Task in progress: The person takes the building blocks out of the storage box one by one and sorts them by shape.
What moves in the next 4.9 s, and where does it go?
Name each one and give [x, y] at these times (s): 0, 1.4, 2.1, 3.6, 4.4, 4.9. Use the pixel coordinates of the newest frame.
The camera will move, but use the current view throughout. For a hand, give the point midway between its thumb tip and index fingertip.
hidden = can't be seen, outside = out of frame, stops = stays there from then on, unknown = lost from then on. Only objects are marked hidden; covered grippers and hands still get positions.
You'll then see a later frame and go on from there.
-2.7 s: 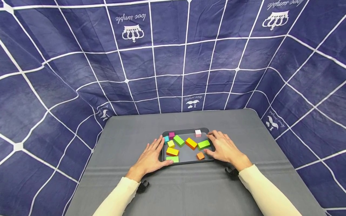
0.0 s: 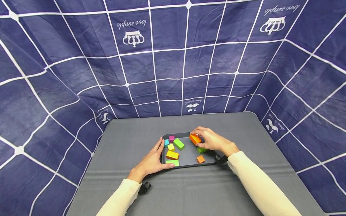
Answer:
orange rectangular block: [195, 139] [216, 134] [218, 137] stops
right hand: [192, 141] [214, 134] [216, 139] [209, 138] [199, 148] [200, 150]

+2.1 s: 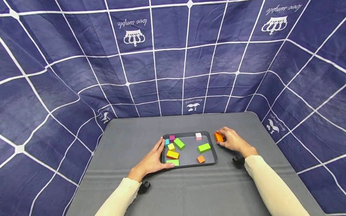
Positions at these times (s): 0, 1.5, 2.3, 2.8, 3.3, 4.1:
right hand: [216, 139] [209, 138] [199, 148] [200, 150] [200, 150] [200, 144]

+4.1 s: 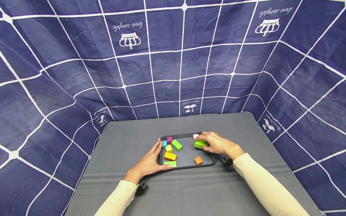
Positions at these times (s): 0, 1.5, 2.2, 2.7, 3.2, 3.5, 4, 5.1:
green rectangular block: [201, 145] [209, 135] [216, 134] [221, 133] [225, 135] [225, 136] stops
right hand: [197, 145] [210, 136] [215, 135] [220, 134] [222, 135] [223, 137] [222, 138] [212, 136]

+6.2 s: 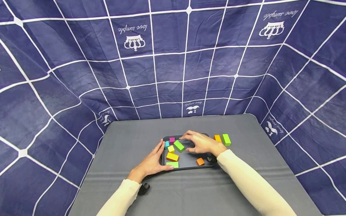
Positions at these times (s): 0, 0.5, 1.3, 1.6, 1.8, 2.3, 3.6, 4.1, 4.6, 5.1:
green rectangular block: [179, 146] [179, 146] [179, 149] [179, 148] [180, 149] [181, 149] [204, 136] [217, 134] [229, 135] [233, 136]
right hand: [181, 146] [177, 149] [174, 152] [174, 153] [175, 153] [176, 153] [200, 139] [214, 136] [225, 136] [230, 138]

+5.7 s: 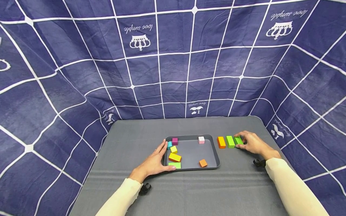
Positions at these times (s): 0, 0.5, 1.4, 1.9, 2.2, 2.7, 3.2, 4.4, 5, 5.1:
right hand: [235, 143] [235, 143] [214, 141] [196, 147] [188, 150] [178, 155] [173, 160] stops

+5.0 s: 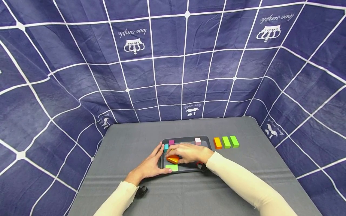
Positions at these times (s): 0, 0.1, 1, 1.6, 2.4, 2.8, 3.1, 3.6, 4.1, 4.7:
orange rectangular block: [173, 160] [173, 159] [179, 154] [187, 150] [196, 145] [203, 143] [207, 143] [214, 141] [220, 140] [232, 138]
right hand: [169, 163] [169, 162] [176, 157] [183, 152] [194, 147] [200, 145] [205, 144] [211, 142] [218, 141] [231, 140]

